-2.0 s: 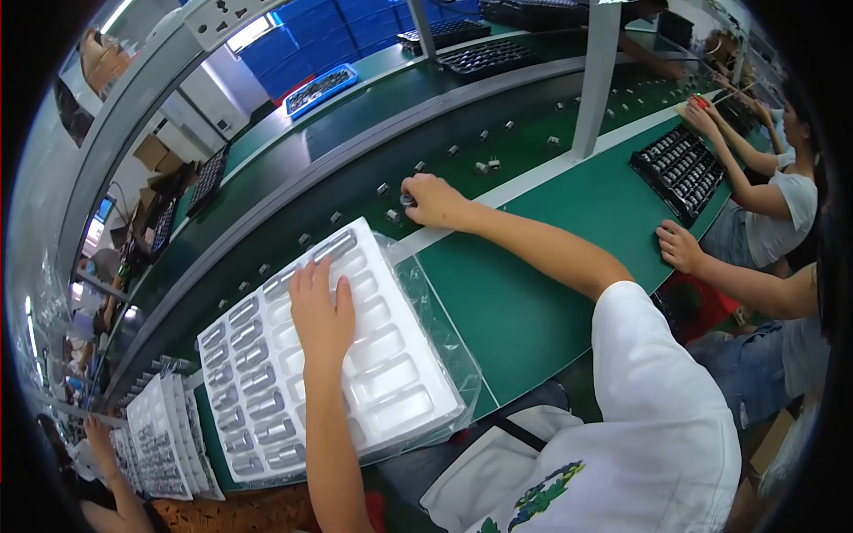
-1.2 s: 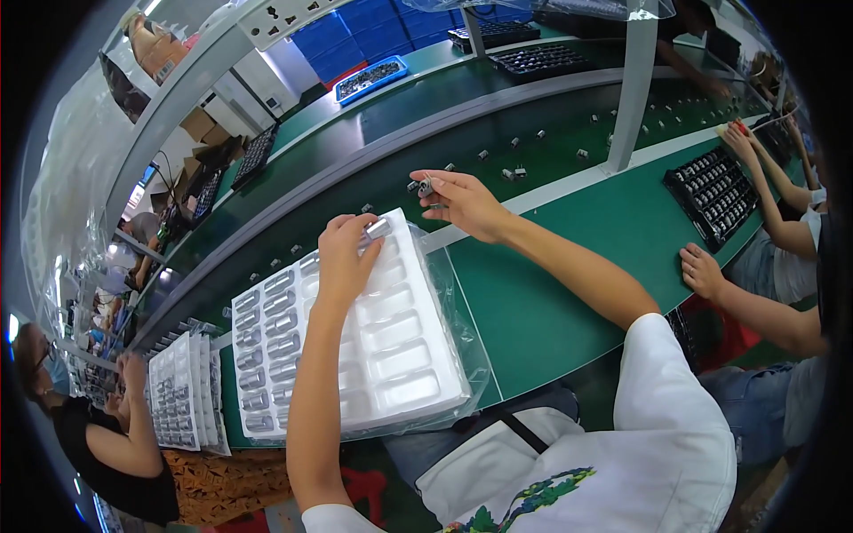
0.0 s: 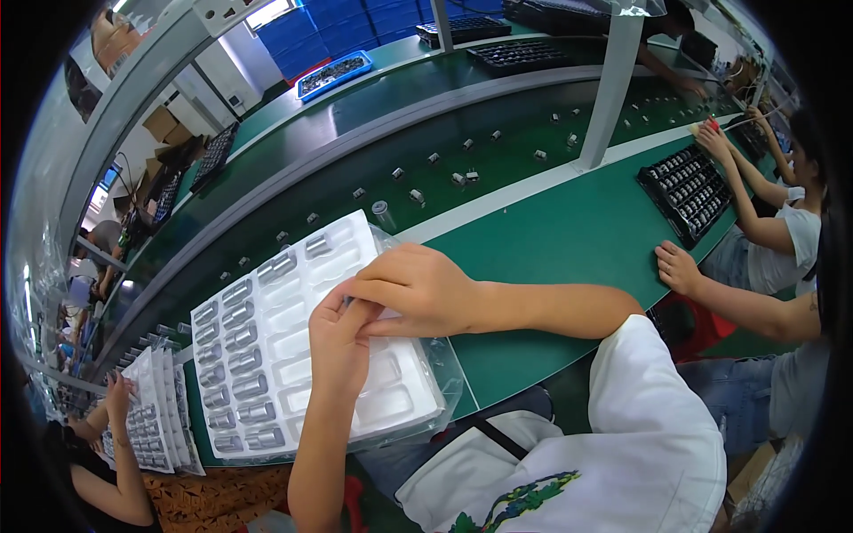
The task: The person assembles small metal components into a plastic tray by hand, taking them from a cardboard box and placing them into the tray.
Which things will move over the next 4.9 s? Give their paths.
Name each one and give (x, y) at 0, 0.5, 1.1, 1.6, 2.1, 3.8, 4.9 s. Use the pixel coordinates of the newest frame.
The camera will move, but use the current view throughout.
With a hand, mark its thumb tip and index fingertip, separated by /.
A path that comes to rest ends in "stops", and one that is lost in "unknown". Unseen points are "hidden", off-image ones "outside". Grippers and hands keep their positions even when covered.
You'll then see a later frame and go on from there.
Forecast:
silver cylindrical shell: (395, 224) (429, 190) hidden hidden hidden hidden hidden
silver cylindrical shell: (317, 247) (316, 246) (310, 241) (322, 241) (349, 256) hidden hidden
small metal insert: hidden hidden (384, 175) (368, 199) (368, 243) hidden hidden
left hand: (367, 294)/(370, 276) (312, 256)/(306, 234) (320, 251)/(313, 230) (309, 240)/(319, 213) (329, 235)/(360, 240) (341, 280)/(345, 279) (291, 258)/(285, 244)
right hand: (372, 312)/(352, 286) (427, 194)/(429, 182) (386, 178)/(381, 171) (377, 214)/(366, 188) (383, 259)/(366, 232) (356, 307)/(345, 281) (400, 215)/(405, 200)

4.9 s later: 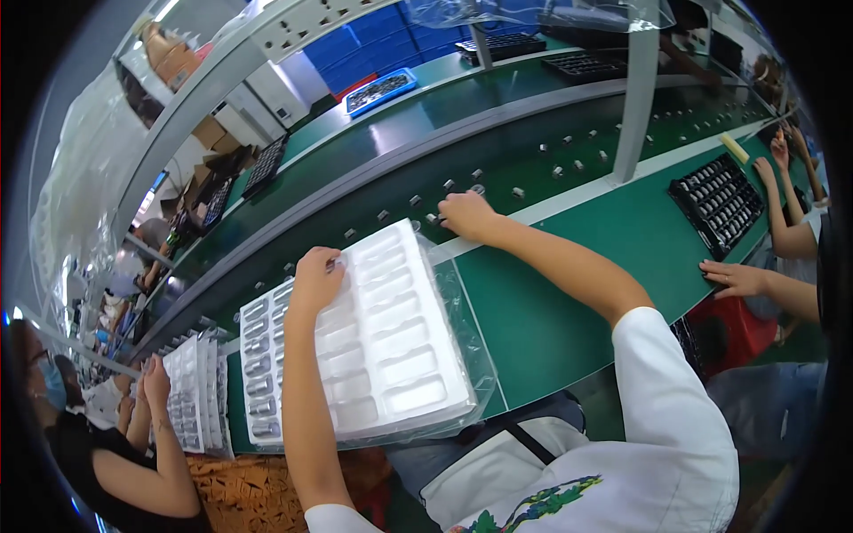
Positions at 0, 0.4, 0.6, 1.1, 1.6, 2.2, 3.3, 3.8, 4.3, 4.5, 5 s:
silver cylindrical shell: (331, 265) (323, 268) (322, 268) (356, 265) (398, 276) (400, 295) (469, 200) (472, 197) (460, 202) (449, 206) (449, 206)
small metal insert: (441, 217) (450, 198) (439, 205) (433, 212) (416, 265) (418, 287) hidden hidden hidden hidden hidden
silver cylindrical shell: (316, 277) (316, 277) (316, 277) (316, 277) (316, 277) (316, 277) hidden (314, 275) (384, 280) (411, 287) (411, 298)
small metal insert: hidden hidden hidden hidden hidden hidden hidden hidden (443, 221) (430, 242) (429, 278)
left hand: (342, 264)/(336, 251) (335, 271)/(329, 262) (333, 274)/(327, 265) (360, 268)/(353, 246) (400, 277)/(402, 256) (401, 298)/(404, 275) (329, 290)/(327, 267) (321, 285)/(316, 265) (380, 285)/(385, 255) (395, 287)/(402, 260) (422, 315)/(404, 284)
right hand: (445, 229)/(449, 215) (457, 199)/(445, 197) (452, 199)/(436, 194) (437, 212)/(422, 206) (430, 274)/(426, 255) (436, 298)/(420, 273) (467, 203)/(467, 182) (463, 221)/(472, 209) (450, 219)/(430, 204) (439, 248)/(420, 229) (445, 293)/(429, 261)

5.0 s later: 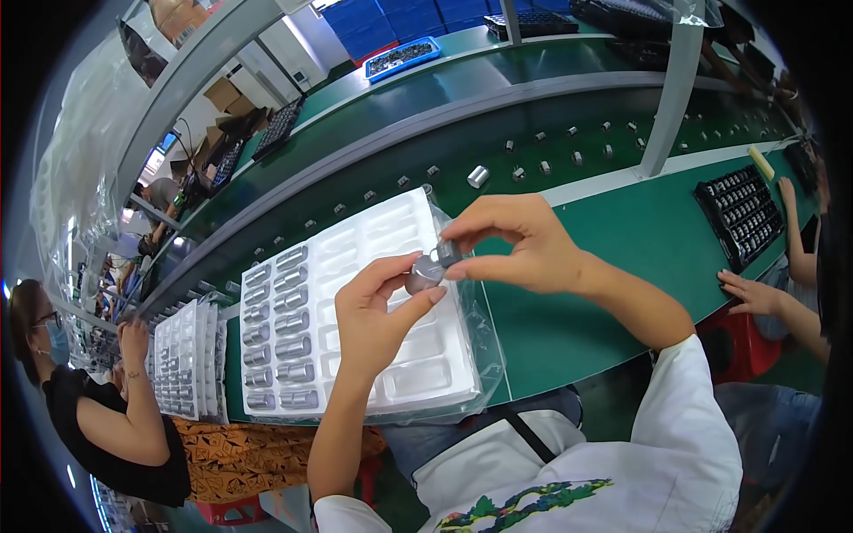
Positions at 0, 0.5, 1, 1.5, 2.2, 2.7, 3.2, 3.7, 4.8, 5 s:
silver cylindrical shell: (425, 273) (419, 291) (419, 301) (426, 295) hidden hidden hidden hidden hidden hidden
small metal insert: (446, 253) (440, 286) (437, 290) hidden hidden hidden hidden hidden hidden hidden
silver cylindrical shell: (299, 255) (299, 255) (299, 255) (299, 255) (300, 251) (301, 249) (298, 250) (324, 233) (400, 276) (398, 278)
small metal insert: hidden hidden hidden hidden hidden hidden hidden (457, 186) (416, 264) (415, 270)
left hand: (435, 293)/(418, 257) (432, 305)/(424, 274) (432, 320)/(422, 282) (451, 298)/(434, 258) (312, 268)/(310, 246) (304, 262)/(303, 240) (304, 254)/(303, 238) (309, 229)/(321, 219) (398, 279)/(405, 256) (401, 279)/(411, 257)
right hand: (463, 271)/(449, 235) (455, 309)/(438, 280) (455, 307)/(436, 279) (449, 317)/(432, 290) (438, 177)/(454, 169) (432, 197)/(431, 184) (428, 190)/(422, 180) (461, 195)/(452, 179) (433, 282)/(413, 246) (431, 290)/(412, 258)

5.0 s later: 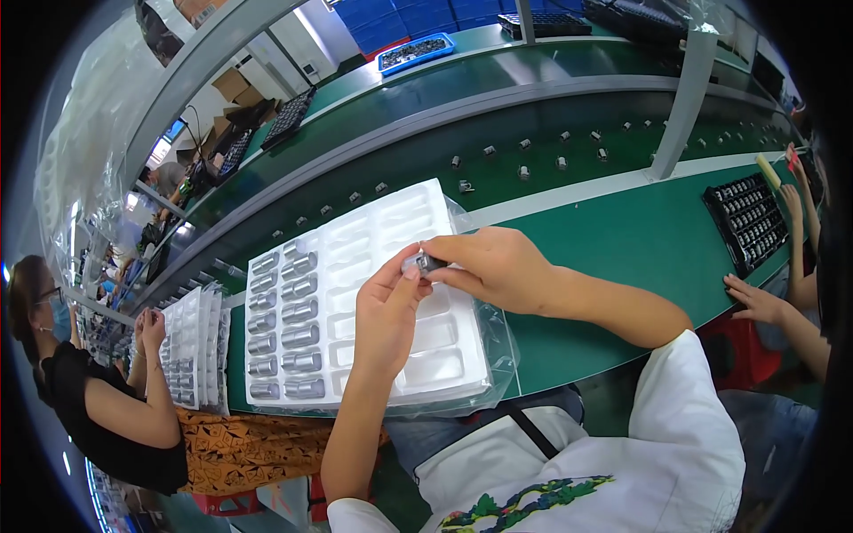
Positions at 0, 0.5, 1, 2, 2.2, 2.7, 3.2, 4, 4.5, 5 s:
silver cylindrical shell: (414, 266) (423, 260) (431, 239) (448, 191) (448, 191) (448, 191) (448, 191) hidden hidden hidden
silver cylindrical shell: (308, 264) (308, 264) (305, 261) (432, 278) (435, 276) (438, 301) (439, 312) hidden hidden (467, 188)
small metal insert: hidden hidden hidden (475, 222) (462, 250) (457, 297) hidden hidden hidden hidden
silver cylindrical shell: (309, 309) (309, 309) (309, 309) (309, 309) (309, 309) (309, 309) (309, 309) (302, 323) (299, 329) (443, 314)
small metal insert: hidden hidden hidden hidden hidden hidden hidden hidden (459, 171) (485, 224)
left hand: (416, 268)/(425, 247) (425, 283)/(407, 255) (311, 264)/(310, 248) (412, 278)/(423, 255) (407, 275)/(426, 261) (419, 271)/(444, 288) (469, 308)/(456, 308) (312, 344)/(302, 322) (308, 331)/(297, 319) (423, 308)/(436, 293)
right hand: (445, 281)/(428, 248) (436, 263)/(431, 239) (444, 181)/(448, 172) (487, 231)/(462, 208) (478, 272)/(461, 234) (479, 306)/(460, 287) (465, 326)/(450, 303) (481, 184)/(466, 181) (462, 180)/(452, 171) (478, 223)/(482, 222)

